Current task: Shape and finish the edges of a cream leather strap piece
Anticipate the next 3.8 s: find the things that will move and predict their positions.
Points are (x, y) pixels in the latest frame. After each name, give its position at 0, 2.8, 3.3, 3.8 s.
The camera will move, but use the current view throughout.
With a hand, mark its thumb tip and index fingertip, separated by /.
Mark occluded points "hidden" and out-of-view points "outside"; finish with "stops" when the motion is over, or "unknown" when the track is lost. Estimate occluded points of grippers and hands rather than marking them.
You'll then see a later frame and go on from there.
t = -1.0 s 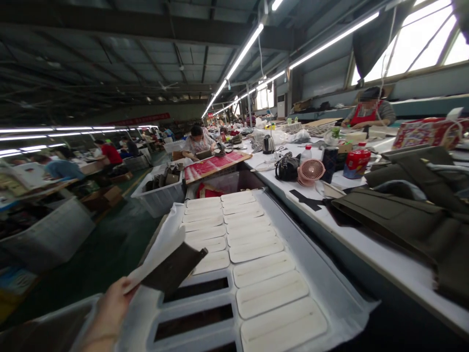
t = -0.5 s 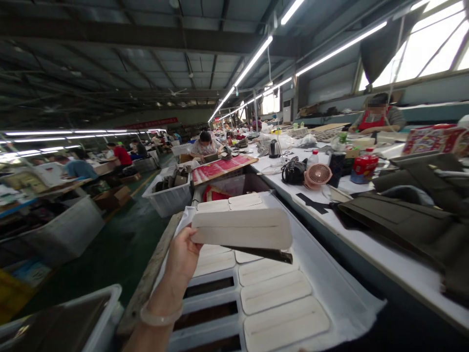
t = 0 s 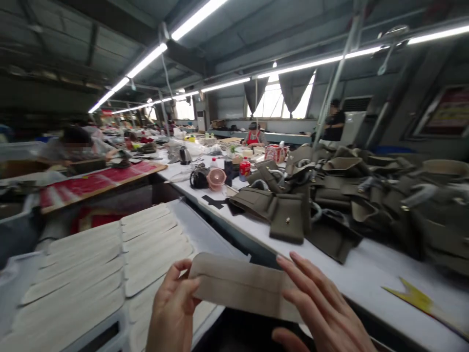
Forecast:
cream leather strap piece: (245, 286) hidden hidden (313, 320)
left hand: (197, 277)/(188, 266) (293, 310)/(298, 304) (304, 316)/(299, 300) (292, 304)/(300, 300)

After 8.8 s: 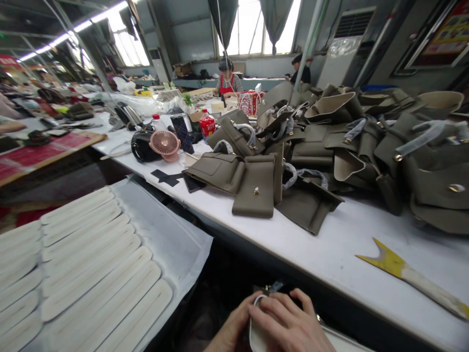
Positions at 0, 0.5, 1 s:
olive leather handbag: (258, 301) (249, 310) (253, 305)
right hand: (257, 336)/(251, 308) (257, 342)/(246, 311) (260, 338)/(247, 317)

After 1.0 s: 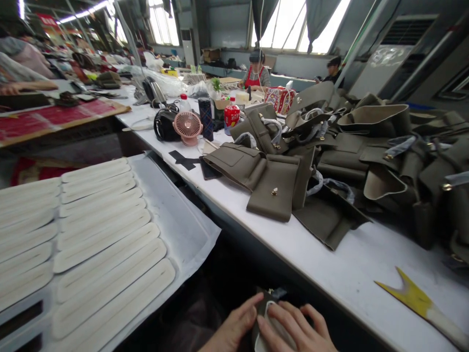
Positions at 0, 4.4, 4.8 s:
cream leather strap piece: (265, 334) outside outside
olive leather handbag: (262, 307) outside (349, 351)
right hand: (271, 345)/(257, 319) outside outside

